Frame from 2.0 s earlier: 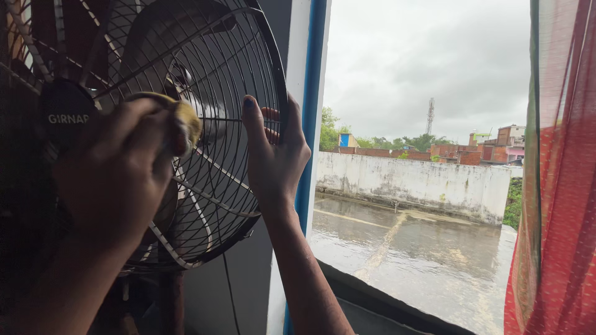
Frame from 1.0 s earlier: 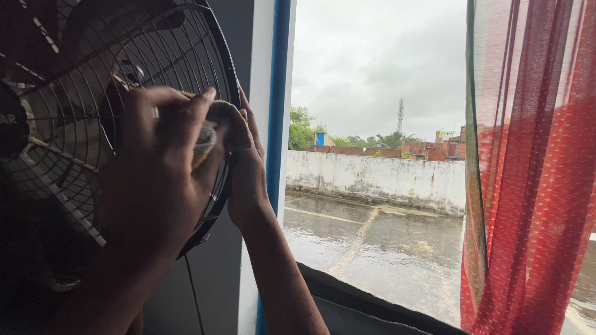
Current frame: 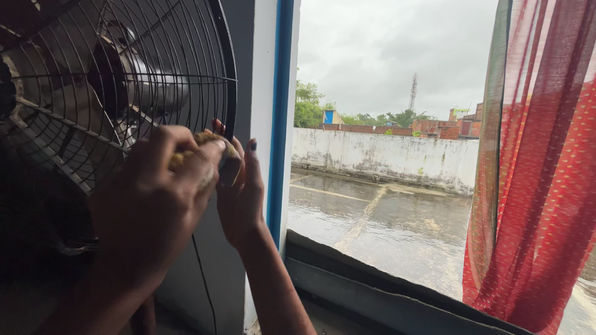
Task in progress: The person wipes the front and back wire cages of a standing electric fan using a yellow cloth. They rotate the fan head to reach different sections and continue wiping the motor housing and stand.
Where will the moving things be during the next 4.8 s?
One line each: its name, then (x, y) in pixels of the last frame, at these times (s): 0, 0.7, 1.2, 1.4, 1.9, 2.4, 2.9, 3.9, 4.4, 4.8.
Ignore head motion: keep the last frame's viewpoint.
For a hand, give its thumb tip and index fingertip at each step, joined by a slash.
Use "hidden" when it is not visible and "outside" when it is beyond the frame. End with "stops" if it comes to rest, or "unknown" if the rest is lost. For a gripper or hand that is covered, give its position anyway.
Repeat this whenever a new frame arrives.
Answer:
yellow cloth: (216, 154) (179, 172) (97, 135) (173, 155) (71, 110) (203, 180) (147, 167) (195, 226) (153, 166) (185, 205)
black standing fan: (93, 93) (86, 110) (93, 105) (104, 109) (104, 99) (133, 114) (125, 115) (128, 126) stops
left hand: (220, 167)/(211, 147) (173, 188)/(165, 163) (89, 147)/(75, 135) (170, 181)/(155, 151) (71, 120)/(55, 104) (193, 193)/(189, 171) (144, 188)/(129, 163) (194, 257)/(196, 238) (151, 188)/(141, 181) (183, 227)/(181, 208)
right hand: (256, 142)/(217, 122) (204, 168)/(206, 160) (191, 169)/(211, 158) (191, 168)/(233, 162) (195, 154)/(219, 141) (237, 175)/(268, 172) (209, 192)/(231, 183) (214, 208)/(219, 192) (210, 209)/(213, 191) (230, 199)/(234, 185)

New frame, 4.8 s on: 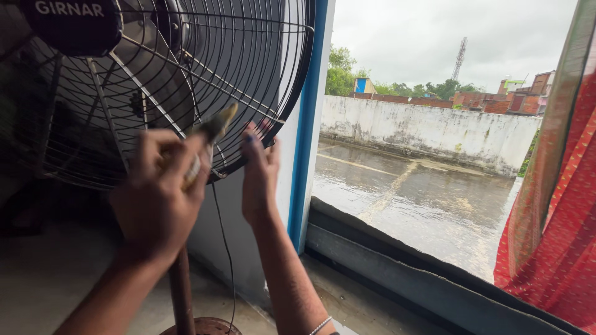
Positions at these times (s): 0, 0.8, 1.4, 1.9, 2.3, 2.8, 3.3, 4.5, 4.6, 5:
yellow cloth: (207, 135) (190, 107) (192, 115) (176, 137) (212, 103) (220, 120) (193, 160) (189, 169) (187, 170) (223, 141)
black standing fan: (144, 42) (148, 43) (148, 46) (147, 46) (146, 45) (150, 49) (143, 54) (142, 52) (143, 56) (137, 56)
left hand: (204, 158)/(202, 138) (187, 126)/(178, 117) (207, 121)/(188, 123) (186, 146)/(175, 144) (214, 118)/(203, 113) (223, 133)/(213, 122) (196, 167)/(186, 160) (199, 182)/(207, 167) (199, 185)/(209, 169) (229, 156)/(240, 140)
right hand: (253, 136)/(257, 125) (241, 104)/(271, 99) (232, 117)/(267, 100) (227, 119)/(272, 99) (229, 120)/(271, 97) (238, 123)/(274, 99) (240, 121)/(272, 99) (266, 126)/(273, 99) (267, 126)/(273, 100) (259, 129)/(264, 101)

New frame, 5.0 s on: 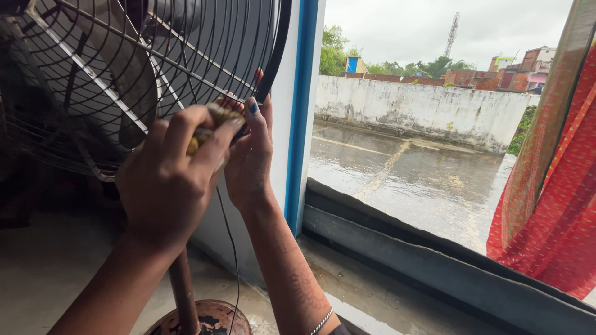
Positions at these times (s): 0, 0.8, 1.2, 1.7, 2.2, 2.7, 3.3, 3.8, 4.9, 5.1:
yellow cloth: (212, 123) (211, 139) (230, 122) (228, 134) (205, 199) (237, 157) (228, 151) (168, 180) (115, 140) (107, 119)
black standing fan: (107, 26) (127, 52) (130, 59) (124, 72) (112, 69) (129, 85) (130, 87) (140, 77) (137, 81) (137, 75)
left hand: (220, 139)/(231, 120) (208, 164)/(224, 130) (236, 155)/(240, 127) (224, 170)/(232, 124) (215, 204)/(203, 176) (231, 163)/(232, 145) (218, 165)/(219, 152) (165, 180)/(148, 173) (130, 141)/(119, 141) (131, 140)/(115, 137)
right hand: (252, 109)/(256, 79) (244, 102)/(233, 84) (248, 101)/(227, 93) (242, 106)/(219, 96) (218, 147)/(216, 136) (266, 154)/(221, 154) (278, 165)/(214, 157) (194, 169)/(178, 176) (190, 166)/(187, 169) (190, 166)/(186, 169)

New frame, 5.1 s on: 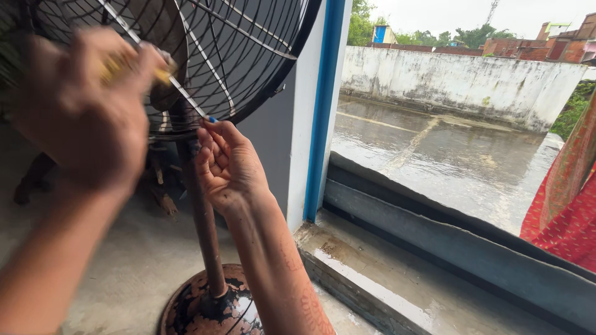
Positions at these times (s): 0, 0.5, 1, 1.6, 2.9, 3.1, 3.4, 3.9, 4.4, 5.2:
yellow cloth: (130, 67) (124, 67) (126, 70) (187, 127) (141, 84) (115, 65) (95, 42) (47, 14) outside outside
black standing fan: (158, 23) outside outside (152, 6) outside outside outside outside outside outside
left hand: (154, 91)/(139, 87) (147, 66)/(132, 69) (146, 65)/(140, 66) (203, 125)/(210, 114) (173, 85)/(172, 72) (146, 64)/(152, 57) (122, 52)/(134, 36) (91, 21)/outside outside (38, 15)/outside
right hand: (212, 122)/(208, 126) (213, 123)/(209, 125) (210, 124)/(206, 125) (228, 130)/(227, 136) (207, 131)/(181, 148) (189, 113)/(172, 127) (177, 90)/(164, 97) (169, 98)/(150, 91) (85, 33)/outside (127, 56)/(114, 13)

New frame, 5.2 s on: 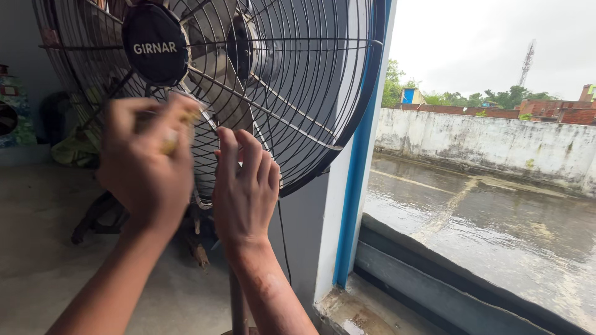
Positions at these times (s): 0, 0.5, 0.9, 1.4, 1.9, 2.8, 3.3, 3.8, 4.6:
yellow cloth: (166, 126) (152, 155) (194, 150) (209, 142) (244, 140) (248, 107) (254, 105) (250, 146) (256, 143)
black standing fan: (200, 61) (216, 66) (280, 72) (267, 68) (264, 72) (256, 72) (257, 76) (256, 73) (263, 92)
left hand: (179, 132)/(185, 113) (160, 150)/(159, 138) (201, 143)/(204, 130) (221, 131)/(210, 112) (253, 145)/(258, 135) (257, 118)/(261, 102) (256, 113)/(258, 102) (255, 155)/(259, 141) (265, 150)/(265, 142)
right hand: (225, 154)/(226, 130) (270, 149)/(264, 127) (336, 148)/(334, 127) (256, 142)/(264, 118) (265, 161)/(277, 139) (260, 166)/(295, 141) (258, 170)/(293, 143) (253, 176)/(290, 149) (264, 201)/(289, 182)

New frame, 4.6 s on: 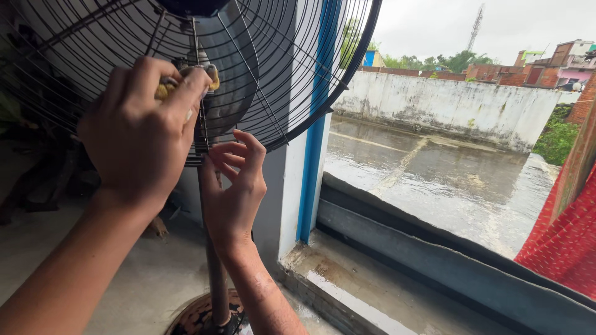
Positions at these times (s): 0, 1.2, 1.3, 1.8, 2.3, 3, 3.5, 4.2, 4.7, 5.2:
yellow cloth: (186, 82) (191, 125) (201, 129) (193, 179) (171, 141) outside (103, 29) (125, 22) (106, 72) (108, 109)
black standing fan: (194, 19) (184, 49) (192, 51) (197, 37) outside outside outside outside outside outside
left hand: (199, 91)/(198, 81) (189, 127)/(189, 115) (193, 147)/(197, 134) (198, 155)/(197, 143) (193, 135)/(199, 122) (104, 9)/outside (112, 42)/(117, 18) (144, 35)/(141, 16) (118, 63)/(109, 60) (115, 95)/(105, 102)
right hand: (208, 156)/(235, 133) (203, 146)/(207, 121) (221, 146)/(220, 129) (218, 157)/(212, 139) (228, 140)/(214, 129) (153, 27)/outside (188, 59)/outside (180, 57)/outside (168, 54)/outside (194, 116)/(179, 71)

